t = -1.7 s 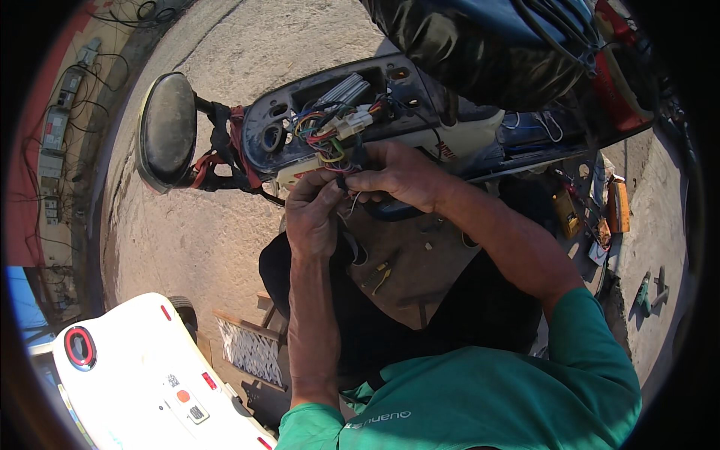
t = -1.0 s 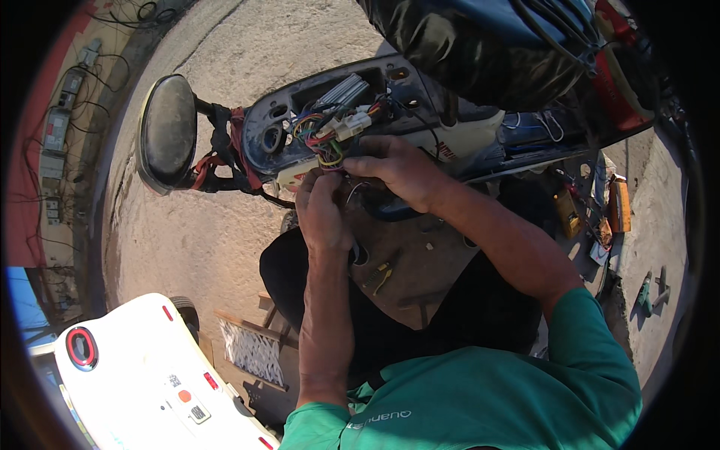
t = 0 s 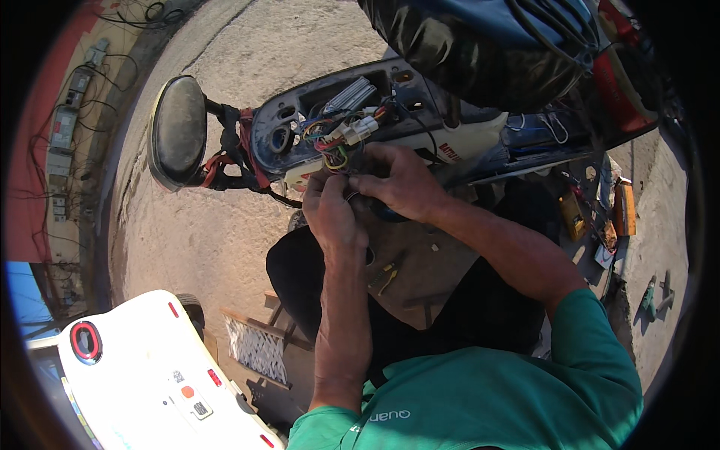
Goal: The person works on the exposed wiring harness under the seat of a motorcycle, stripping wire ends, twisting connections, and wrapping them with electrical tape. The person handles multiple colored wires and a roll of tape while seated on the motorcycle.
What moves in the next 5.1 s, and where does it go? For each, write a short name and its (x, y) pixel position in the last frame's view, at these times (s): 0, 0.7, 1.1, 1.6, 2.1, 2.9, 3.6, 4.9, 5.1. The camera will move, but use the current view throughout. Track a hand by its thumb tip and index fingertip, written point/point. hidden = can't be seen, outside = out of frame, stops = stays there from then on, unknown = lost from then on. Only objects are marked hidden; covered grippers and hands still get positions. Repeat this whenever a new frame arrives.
multicolored wire bundle with connectors: (338, 157) (339, 157) (339, 158) (339, 157) (339, 159) (338, 162) (340, 163) (310, 148) (309, 142)
left hand: (337, 171)/(340, 167) (336, 186)/(341, 175) (340, 189)/(340, 174) (339, 186)/(341, 171) (343, 188)/(343, 180) (338, 193)/(342, 186) (335, 193)/(341, 191) (326, 174)/(319, 155) (323, 175)/(310, 155)
right hand: (355, 184)/(351, 169) (355, 183)/(354, 175) (356, 184)/(350, 175) (358, 181)/(352, 172) (358, 188)/(349, 179) (348, 189)/(341, 181) (350, 187)/(348, 184) (335, 181)/(338, 174) (336, 180)/(336, 173)

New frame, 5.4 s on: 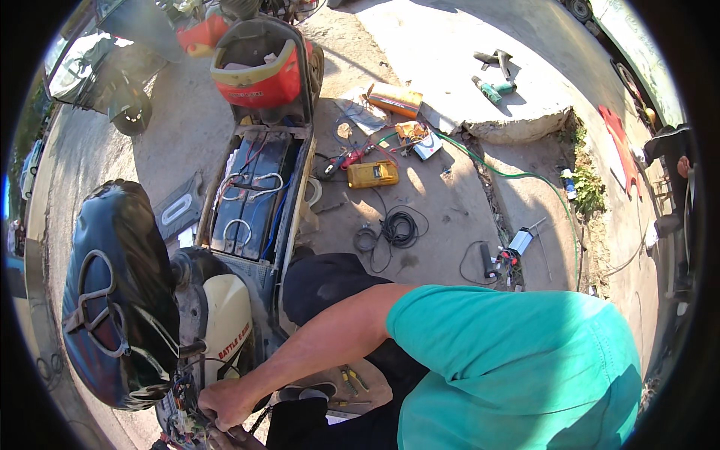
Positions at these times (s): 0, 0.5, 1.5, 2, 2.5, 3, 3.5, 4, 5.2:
multicolored wire bundle with connectors: (195, 424) (196, 424) (200, 420) (201, 422) (209, 419) (203, 419) (202, 418) (202, 418) (196, 412)
left hand: (211, 428)/(209, 419) (217, 432)/(208, 427) (216, 433)/(212, 423) (230, 419)/(220, 421) (225, 427)/(229, 420) (222, 427)/(209, 429) (215, 428)/(206, 429) (206, 426)/(204, 427) (201, 422)/(211, 420)
right hand: (225, 425)/(224, 420) (229, 422)/(226, 418) (235, 424)/(232, 419) (239, 425)/(235, 418) (238, 420)/(234, 410) (225, 414)/(201, 414) (225, 409)/(209, 419) (224, 409)/(213, 419) (202, 407)/(202, 400)

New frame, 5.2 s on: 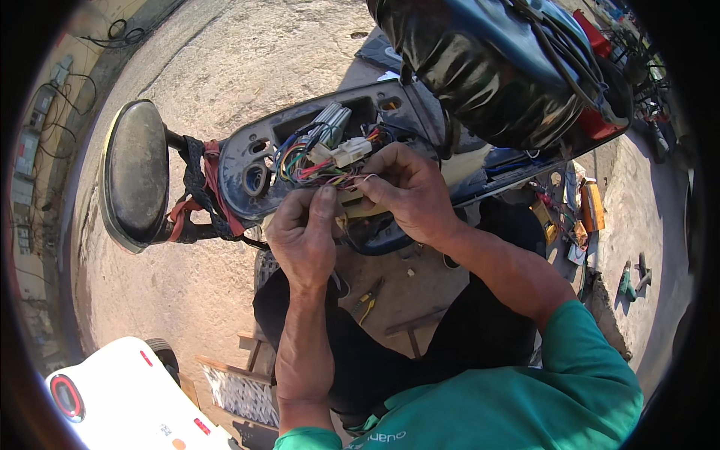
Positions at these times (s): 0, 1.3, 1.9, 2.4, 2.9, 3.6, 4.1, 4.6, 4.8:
multicolored wire bundle with connectors: (336, 175) (337, 175) (338, 183) (343, 186) (338, 195) (337, 200) stops
left hand: (324, 190)/(331, 200) (334, 202)/(329, 195) (330, 203)/(322, 197) (351, 225)/(349, 200) (350, 236)/(343, 228) (341, 242)/(342, 245) (336, 250)/(314, 223) (342, 243)/(338, 238) (335, 235)/(339, 245)
right hand: (362, 182)/(369, 178) (355, 184)/(363, 166) (369, 205)/(363, 190) (370, 228)/(359, 209) (369, 241)/(365, 222) (372, 240)/(372, 226) stops

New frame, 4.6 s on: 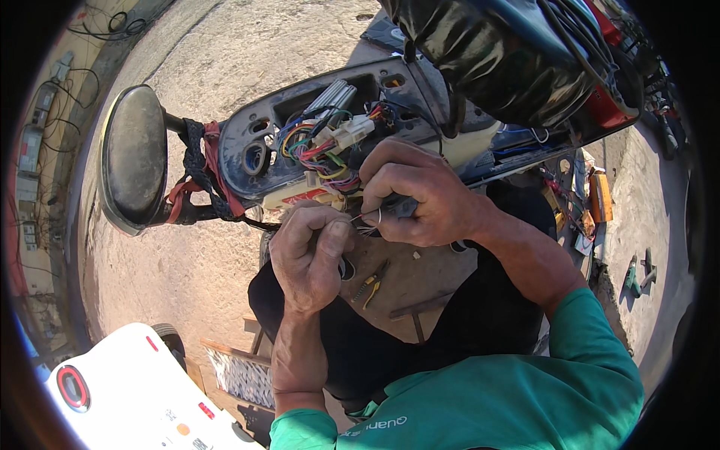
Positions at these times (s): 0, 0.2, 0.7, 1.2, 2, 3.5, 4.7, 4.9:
multicolored wire bundle with connectors: (338, 180) (338, 179) (335, 176) (335, 176) (338, 176) (339, 168) (347, 141) (349, 137)
left hand: (342, 222)/(338, 218) (334, 214)/(339, 225) (329, 229)/(307, 206) (341, 218)/(334, 219) (352, 229)/(327, 202) (336, 197)/(330, 183) (336, 165)/(336, 153) (334, 160)/(330, 151)
right hand: (374, 222)/(372, 205) (376, 219)/(372, 203) (379, 213)/(374, 196) (374, 218)/(366, 200) (375, 215)/(369, 201) (376, 192)/(379, 178) (389, 173)/(392, 156) (384, 181)/(391, 164)

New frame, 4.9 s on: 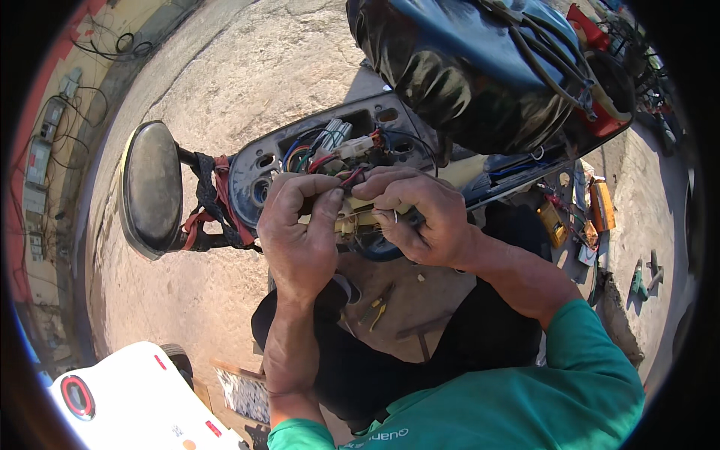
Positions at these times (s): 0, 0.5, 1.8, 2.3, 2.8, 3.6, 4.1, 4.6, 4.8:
multicolored wire bundle with connectors: (345, 174) (344, 173) (350, 159) (351, 164) (350, 171) (353, 171) stops
left hand: (333, 195)/(329, 187) (334, 194)/(331, 190) (353, 190)/(351, 168) (345, 185)/(343, 176) (345, 190)/(341, 179) (349, 196)/(346, 184) (352, 195)/(350, 182) (344, 183)/(344, 178) (347, 181)/(347, 179)
right hand: (378, 213)/(382, 198) (377, 209)/(382, 196) (374, 171)/(388, 171) (375, 191)/(389, 187) (374, 203)/(388, 196) (366, 196)/(370, 186) stops

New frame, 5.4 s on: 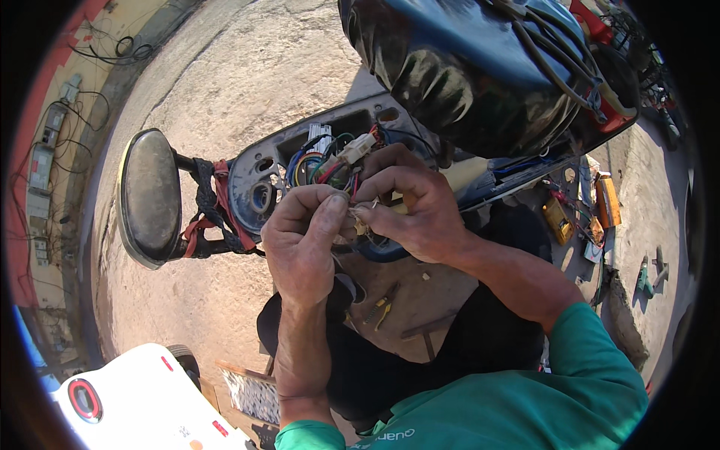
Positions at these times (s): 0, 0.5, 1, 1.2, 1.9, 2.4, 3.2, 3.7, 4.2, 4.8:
multicolored wire bundle with connectors: (344, 180) (344, 181) (345, 182) (345, 183) (339, 193) (339, 194) (339, 190) (336, 191) stops
left hand: (332, 195)/(336, 192) (329, 199)/(334, 194) (327, 205)/(333, 200) (330, 205)/(333, 199) (353, 221)/(344, 216) (362, 233)/(360, 228) (342, 218)/(340, 211) (343, 217)/(341, 212) (335, 207)/(333, 212) (341, 213)/(338, 212)
right hand: (359, 217)/(361, 202) (361, 217)/(362, 203) (362, 218)/(364, 207) (361, 216)/(362, 207) (356, 202)/(347, 213) (356, 193)/(342, 204) (353, 204)/(356, 211) (351, 207)/(362, 209) (348, 205)/(358, 213) (351, 205)/(350, 210)

